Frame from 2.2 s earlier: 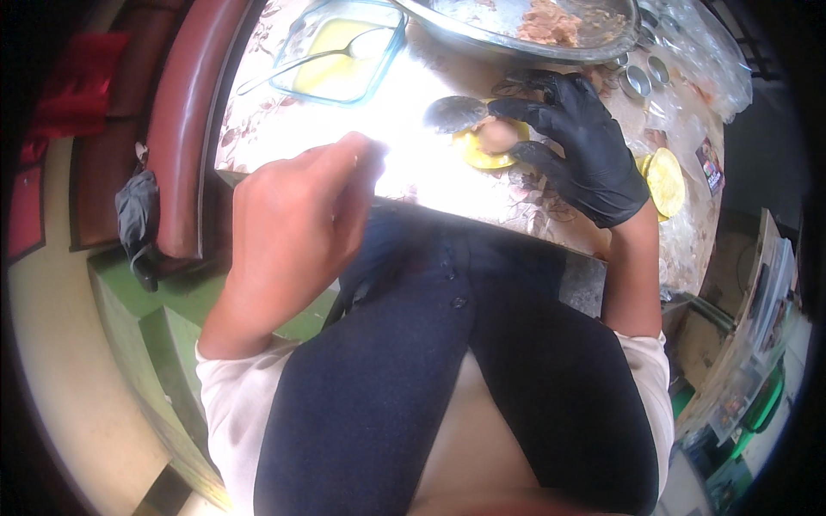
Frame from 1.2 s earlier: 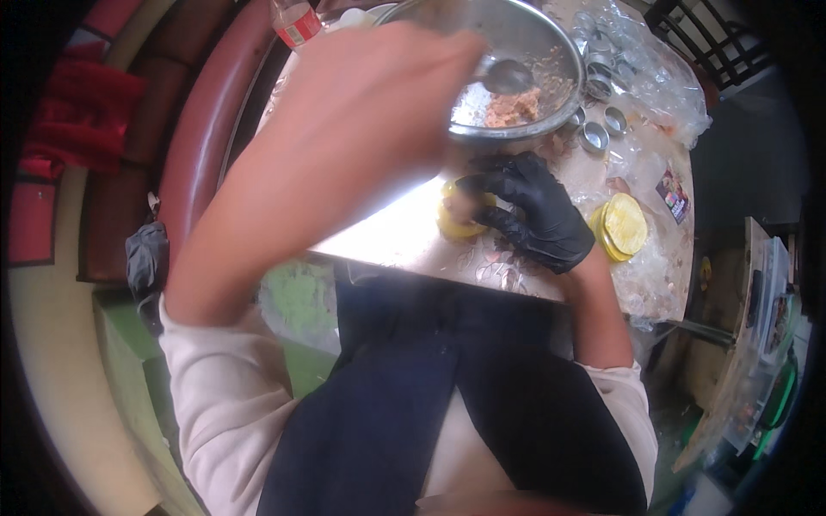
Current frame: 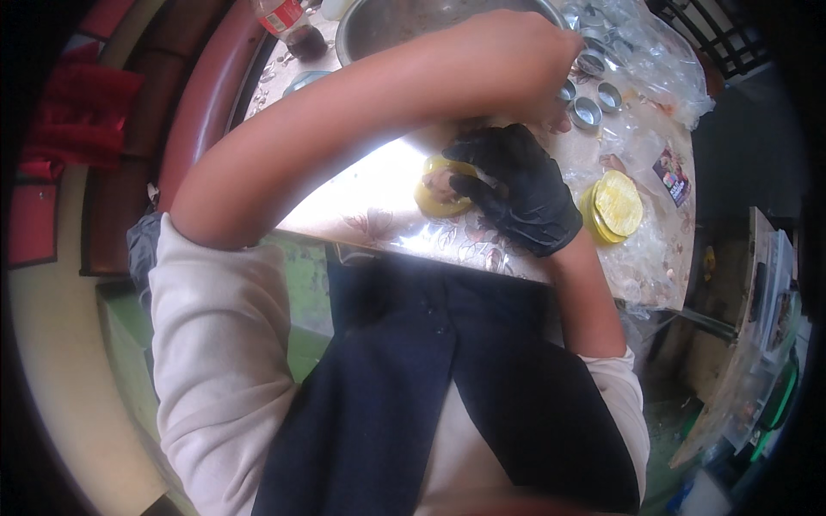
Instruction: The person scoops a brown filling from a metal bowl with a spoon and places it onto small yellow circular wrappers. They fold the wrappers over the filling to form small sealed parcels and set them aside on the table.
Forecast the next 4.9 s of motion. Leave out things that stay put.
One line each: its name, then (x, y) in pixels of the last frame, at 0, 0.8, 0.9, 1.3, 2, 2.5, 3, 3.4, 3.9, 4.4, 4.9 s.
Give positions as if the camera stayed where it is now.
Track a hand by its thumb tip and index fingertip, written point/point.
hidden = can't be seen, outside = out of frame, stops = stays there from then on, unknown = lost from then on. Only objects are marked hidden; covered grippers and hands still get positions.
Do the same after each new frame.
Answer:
left hand: (556, 105)/(543, 57) outside (425, 68)/(427, 57) (411, 185)/(414, 197) (417, 199)/(425, 175) (429, 193)/(427, 170) (419, 193)/(433, 169) (421, 210)/(437, 158) (417, 191)/(419, 143) (418, 187)/(416, 140) (424, 199)/(414, 145)
right hand: (467, 181)/(456, 148) (483, 166)/(479, 141) (495, 162)/(490, 141) (480, 173)/(483, 164) (485, 209)/(479, 166) (458, 206)/(457, 166) (468, 207)/(460, 160) (463, 200)/(458, 158) (464, 197)/(453, 164) (450, 194)/(447, 163) (449, 197)/(443, 159)

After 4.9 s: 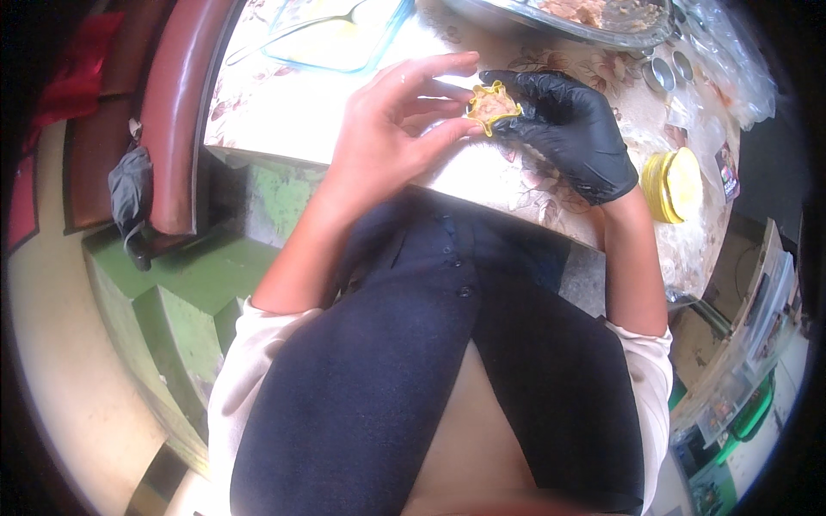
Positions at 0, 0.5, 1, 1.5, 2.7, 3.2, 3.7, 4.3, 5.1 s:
left hand: (472, 128)/(468, 59) (474, 123)/(484, 56) (475, 120)/(490, 53) (477, 124)/(485, 41) (455, 133)/(450, 39) (449, 122)/(445, 50) (454, 116)/(447, 54) (463, 125)/(456, 64) (463, 125)/(456, 65)
right hand: (499, 128)/(494, 83) (521, 126)/(506, 88) (508, 122)/(504, 83) (507, 122)/(506, 78) (508, 144)/(501, 93) (504, 165)/(496, 103) (505, 157)/(502, 96) (498, 160)/(496, 113) (488, 165)/(487, 98)

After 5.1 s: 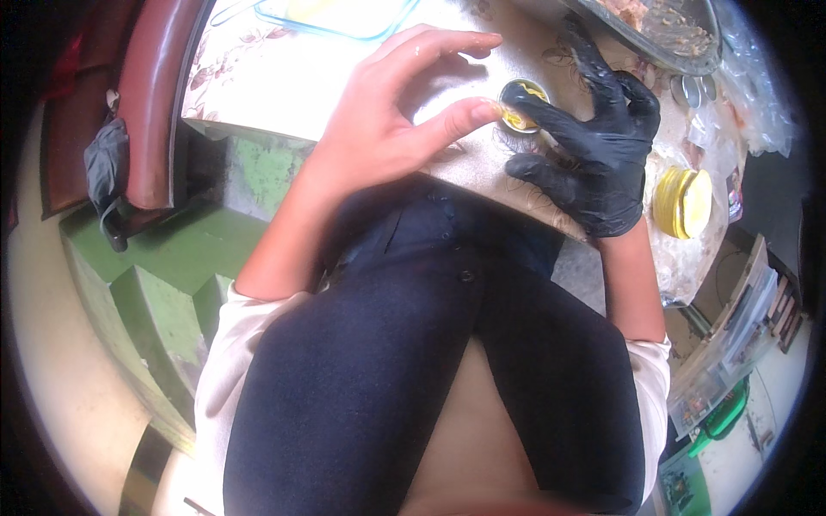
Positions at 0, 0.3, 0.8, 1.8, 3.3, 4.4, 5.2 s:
small round metal mold: (687, 90) (687, 90) (687, 90) (687, 90) (673, 82) (562, 108) (562, 108)
left hand: (494, 116)/(491, 46) (485, 103)/(489, 45) (474, 93)/(483, 43) unknown
right hand: (508, 158)/(519, 87) (533, 159)/(552, 92) (533, 156)/(553, 100) (657, 242)/(675, 223) (673, 85)/(675, 81) (676, 210)/(688, 197) (683, 215)/(690, 202)

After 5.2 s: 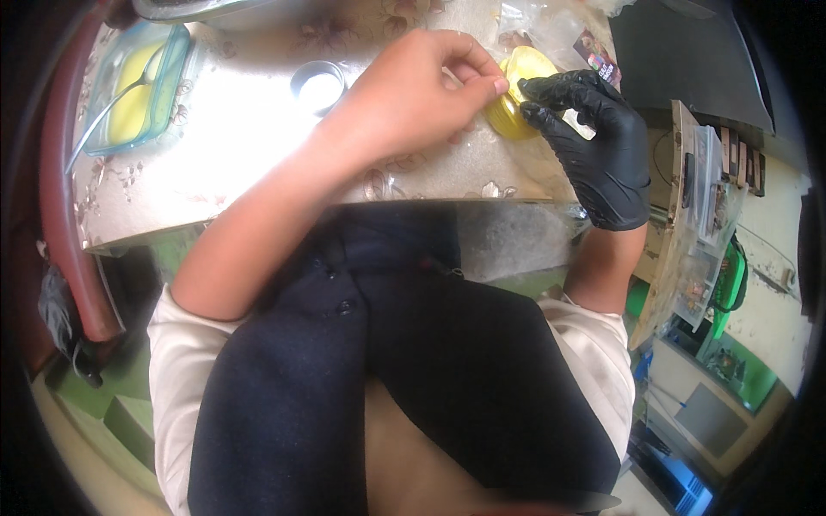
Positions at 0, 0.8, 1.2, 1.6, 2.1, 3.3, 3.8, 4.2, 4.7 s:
yellow round dumpling wrapper: (530, 74) (531, 72) (533, 71) (540, 78) (575, 62) (225, 93) (101, 212) (99, 200) (88, 173)
left hand: (506, 88)/(491, 86) (493, 89)/(490, 92) (505, 87)/(494, 87) (512, 98)/(491, 91) (517, 62)/(499, 64) (202, 90)/(240, 96) (77, 218)/(102, 186) (74, 210)/(98, 180) (66, 179)/(94, 147)
right hand: (533, 110)/(534, 92) (541, 113)/(538, 95) (536, 113)/(541, 95) (559, 98)/(559, 83) (631, 75)/(613, 51) (316, 88)/(283, 54) (136, 166)/(153, 95) (132, 148)/(138, 76) (94, 158)/(97, 88)

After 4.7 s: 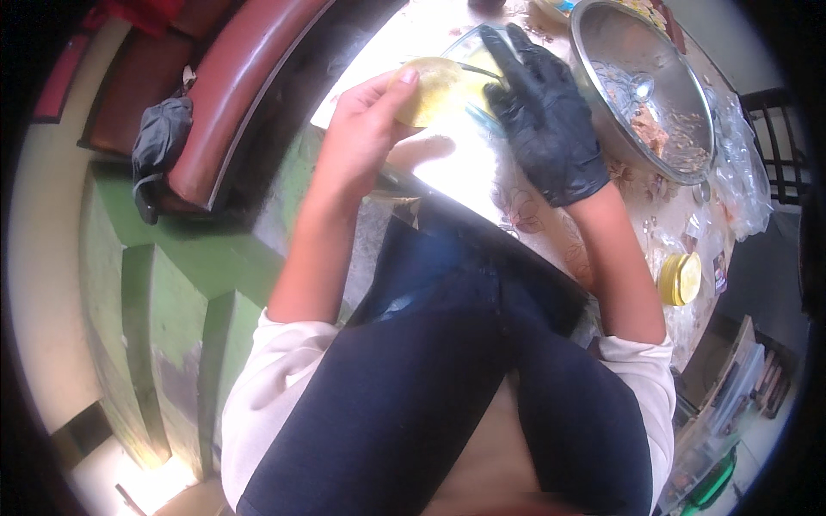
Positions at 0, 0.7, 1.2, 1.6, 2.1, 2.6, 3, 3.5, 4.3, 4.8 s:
yellow round dumpling wrapper: (430, 92) (465, 60) (436, 52) (467, 62) (465, 54) (472, 73) (471, 35) (467, 34) (602, 201) (597, 203)
left hand: (418, 71)/(439, 78) (445, 41)/(462, 42) (401, 21)/(434, 21) (432, 31)/(464, 39) (429, 25)/(461, 33) (435, 33)/(476, 37) outside/(479, 7) outside (597, 192)/(590, 166) (587, 193)/(584, 164)
right hand: (476, 100)/(487, 48) (465, 122)/(489, 54) (477, 112)/(504, 80) (424, 109)/(444, 42) (443, 121)/(459, 57) (458, 79)/(476, 19) (475, 89)/(501, 46) (500, 31)/(503, 34) (620, 208)/(623, 199) (615, 210)/(616, 203)

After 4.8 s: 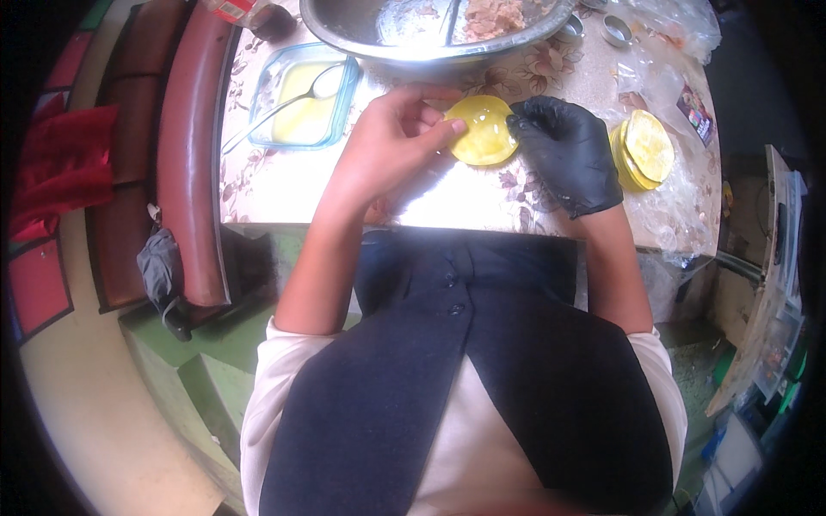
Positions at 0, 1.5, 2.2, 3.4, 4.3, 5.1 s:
metal serving spoon: (452, 19) outside (445, 8) outside (447, 17) (436, 41)
left hand: (460, 129)/(448, 98) outside (371, 33)/(420, 4) outside (366, 21)/(430, 12) (395, 37)/(399, 40)
right hand: (513, 122)/(515, 112) (522, 86)/(510, 81) (531, 89)/(524, 84) (531, 101)/(523, 82) (540, 81)/(525, 88) (533, 95)/(523, 87)

